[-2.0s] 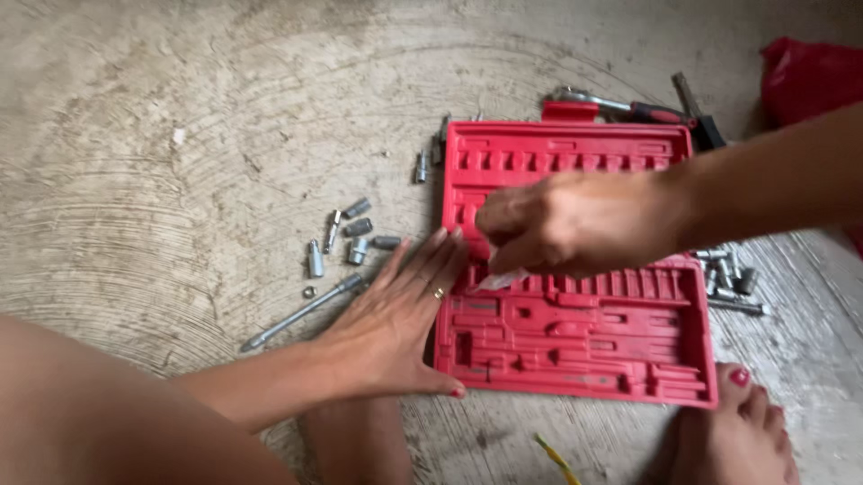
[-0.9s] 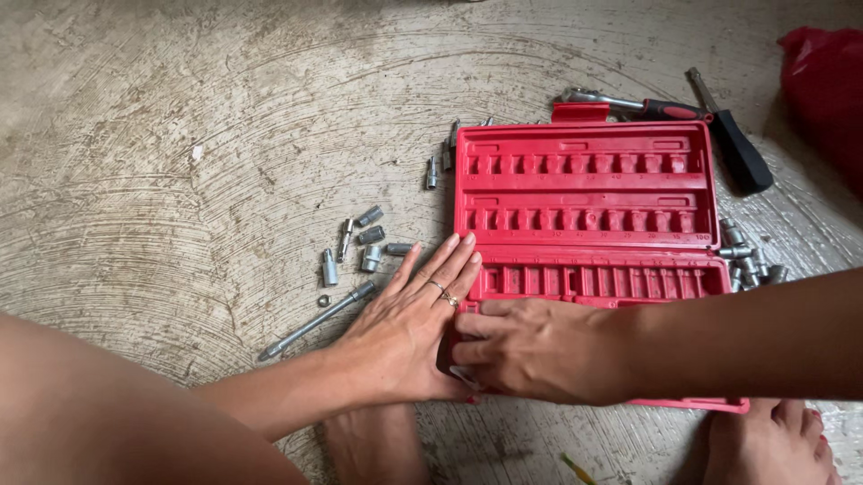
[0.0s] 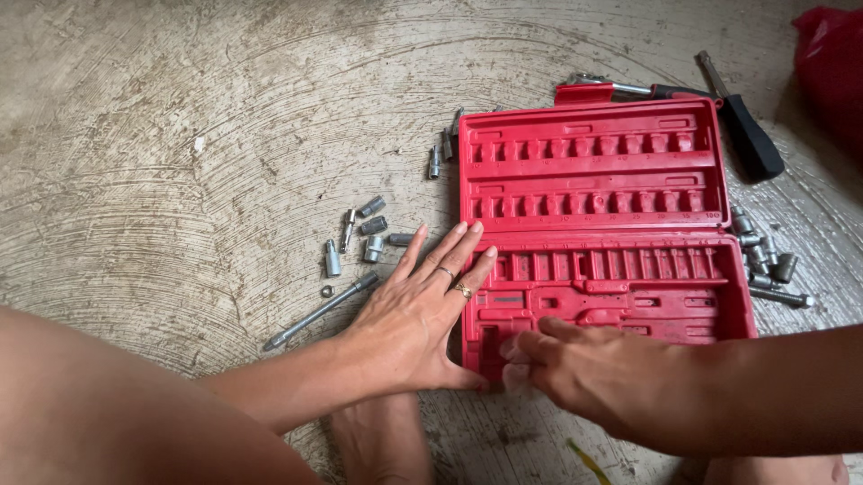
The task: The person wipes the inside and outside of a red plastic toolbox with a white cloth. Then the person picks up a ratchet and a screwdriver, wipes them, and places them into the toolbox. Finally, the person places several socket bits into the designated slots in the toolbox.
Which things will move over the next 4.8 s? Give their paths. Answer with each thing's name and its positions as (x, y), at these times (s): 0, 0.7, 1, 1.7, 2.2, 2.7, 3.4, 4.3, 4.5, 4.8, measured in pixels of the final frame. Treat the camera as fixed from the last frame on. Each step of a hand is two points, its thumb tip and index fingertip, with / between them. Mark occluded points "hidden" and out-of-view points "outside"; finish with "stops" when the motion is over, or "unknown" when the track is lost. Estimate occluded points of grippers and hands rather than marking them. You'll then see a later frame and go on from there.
white cloth: (516, 370) (629, 359) (531, 348) (511, 373) (518, 368) (566, 295) (638, 276) (519, 278) stops
right hand: (572, 378)/(501, 357) (603, 357)/(618, 357) (540, 346)/(570, 351) (541, 380)/(526, 379) (555, 371)/(541, 366) (617, 338)/(545, 310) (719, 362)/(729, 339) (569, 294)/(537, 289) (597, 275)/(566, 278) (568, 288)/(556, 292)

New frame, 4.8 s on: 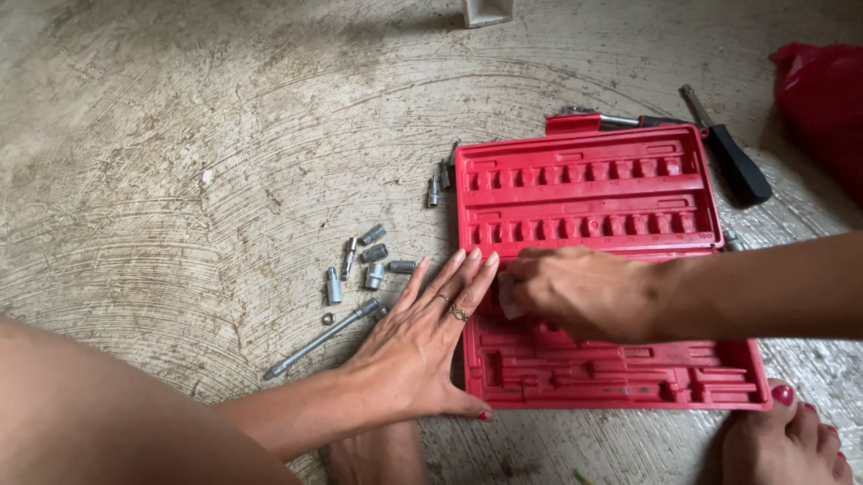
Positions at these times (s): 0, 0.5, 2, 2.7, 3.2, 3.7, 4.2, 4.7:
white cloth: (508, 295) (512, 290) (654, 254) (697, 208) (619, 209) (539, 253) (582, 249) (629, 245)
left hand: (488, 425)/(485, 256) (490, 422)/(478, 248) (483, 414)/(485, 243) (484, 414)/(484, 245) (483, 411)/(481, 243) (488, 408)/(468, 236) (490, 405)/(475, 229) (488, 408)/(489, 239)
right hand: (563, 305)/(551, 308) (626, 325)/(603, 289) (739, 412)/(771, 387) (744, 408)/(773, 392) (746, 415)/(780, 388) (754, 412)/(785, 387) (764, 396)/(787, 382) (749, 419)/(791, 385)

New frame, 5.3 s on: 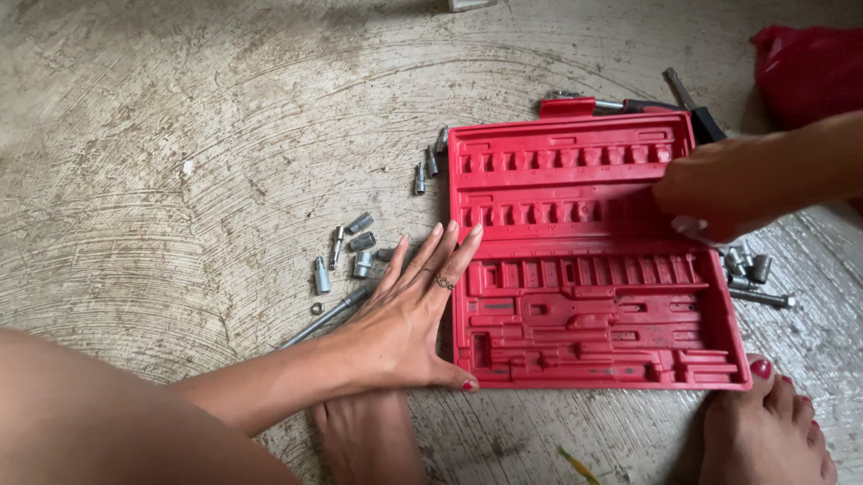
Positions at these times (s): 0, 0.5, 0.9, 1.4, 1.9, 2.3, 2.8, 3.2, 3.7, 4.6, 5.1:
white cloth: (692, 228) (666, 273) (670, 275) (667, 238) (642, 146) (651, 156) (635, 153) (490, 145) (626, 142) (647, 138) (460, 198)
left hand: (473, 396)/(471, 229) (472, 399)/(489, 249) (473, 395)/(481, 255) (474, 395)/(482, 257) (474, 397)/(484, 261) (479, 397)/(487, 261) (480, 396)/(488, 274) stops
right hand: (727, 403)/(764, 366) (720, 395)/(758, 367) (725, 398)/(760, 375) (729, 397)/(765, 370) (735, 384)/(766, 368) (738, 383)/(757, 384) (732, 380)/(760, 365) (729, 391)/(754, 388) (728, 394)/(756, 380) (724, 383)/(750, 363) (735, 389)/(762, 373)

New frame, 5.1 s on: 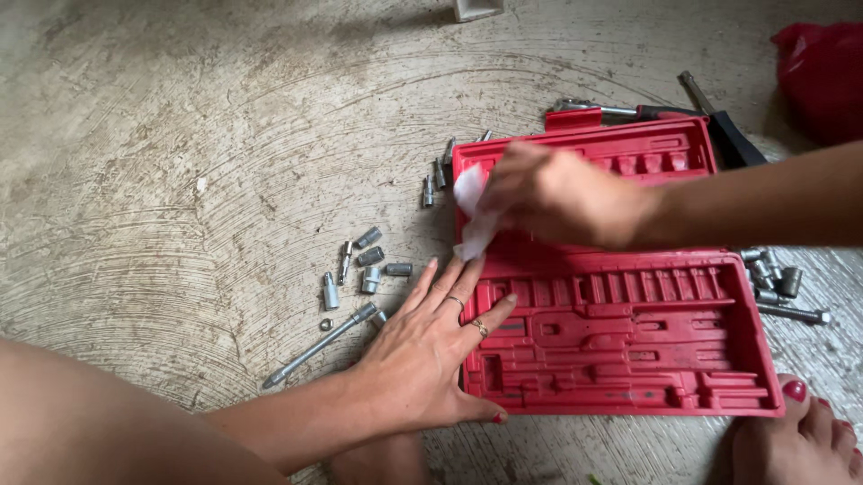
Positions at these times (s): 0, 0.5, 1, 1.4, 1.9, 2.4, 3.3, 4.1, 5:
red plastic toolbox: (603, 263) (603, 263) (603, 263) (603, 263) (603, 263) (603, 263) (623, 257) (536, 66) (530, 102)
white cloth: (473, 212) (585, 213) (672, 208) (571, 292) (620, 307) (717, 206) (773, 46) hidden hidden
left hand: (500, 423)/(508, 296) (501, 428)/(506, 299) (495, 429)/(506, 299) (495, 428)/(505, 303) (495, 427)/(504, 302) (479, 435)/(547, 379) (494, 366)/(513, 322) outside (345, 11)/(400, 32)
right hand: (766, 413)/(795, 396) (764, 412)/(790, 408) (753, 413)/(790, 384) (751, 416)/(789, 392) (756, 410)/(788, 393) (763, 414)/(795, 391) (754, 406)/(786, 379) (777, 388)/(770, 383) (770, 342)/(780, 337)

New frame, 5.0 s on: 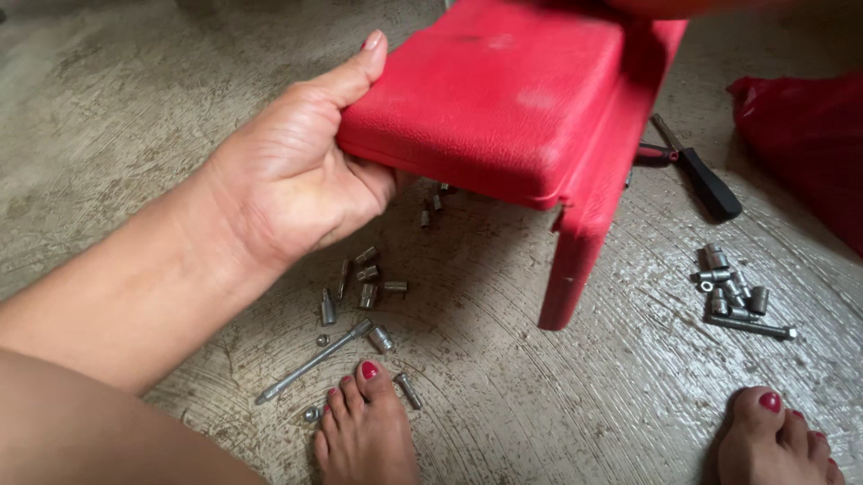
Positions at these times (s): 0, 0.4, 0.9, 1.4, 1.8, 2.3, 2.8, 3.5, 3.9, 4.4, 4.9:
red plastic toolbox: (533, 121) (586, 210) (585, 278) (585, 316) (581, 314) (576, 318) (554, 306) (545, 301) (540, 298) (533, 303) (522, 282)
white cloth: hidden (470, 155) (478, 189) (511, 210) (521, 180) (507, 182) (512, 246) (571, 244) (518, 379) (527, 384) (569, 262)
left hand: (370, 33)/(417, 53) (418, 121)/(459, 146) (412, 209)/(449, 219) (408, 246)/(451, 255) (402, 241)/(445, 253) (398, 245)/(444, 256) (389, 239)/(432, 249) (387, 237)/(420, 239) (386, 239)/(416, 241) (381, 240)/(411, 244) (370, 214)/(403, 223)
right hand: (755, 357)/(766, 353) (540, 193)/(468, 161) (477, 252)/(454, 189) (509, 259)/(495, 197) (518, 216)/(495, 172) (490, 224)/(471, 177) (554, 296)/(494, 242) (613, 266)/(569, 249) (573, 407)/(536, 389) (564, 404)/(531, 393) (604, 285)/(589, 268)

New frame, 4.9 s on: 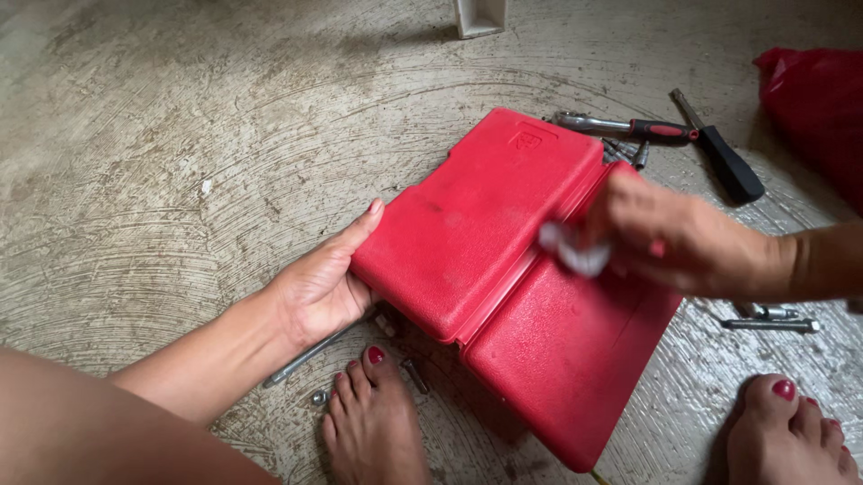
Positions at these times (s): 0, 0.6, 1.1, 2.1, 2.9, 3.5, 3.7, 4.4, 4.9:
red plastic toolbox: (526, 269) (536, 248) (510, 235) (526, 219) (533, 241) (514, 200) (484, 218) (494, 230) (497, 257)
white cloth: (574, 248) (628, 139) (590, 150) (462, 372) (428, 314) (474, 350) (581, 249) (570, 231) (577, 240)
left hand: (371, 203)/(404, 212) (337, 165)/(409, 186) (410, 190)/(462, 200) (407, 192)/(486, 216) (404, 195)/(493, 221) (376, 180)/(460, 199) (366, 176)/(446, 193) (364, 192)/(443, 218) (371, 212)/(447, 242)
right hand: (610, 271)/(595, 254) (629, 126)/(633, 121) (593, 142)/(611, 125) (546, 420)/(474, 401) (541, 424)/(452, 336) (615, 421)/(529, 374) (672, 305)/(598, 274) (661, 282)/(589, 245) (664, 289)/(586, 260)

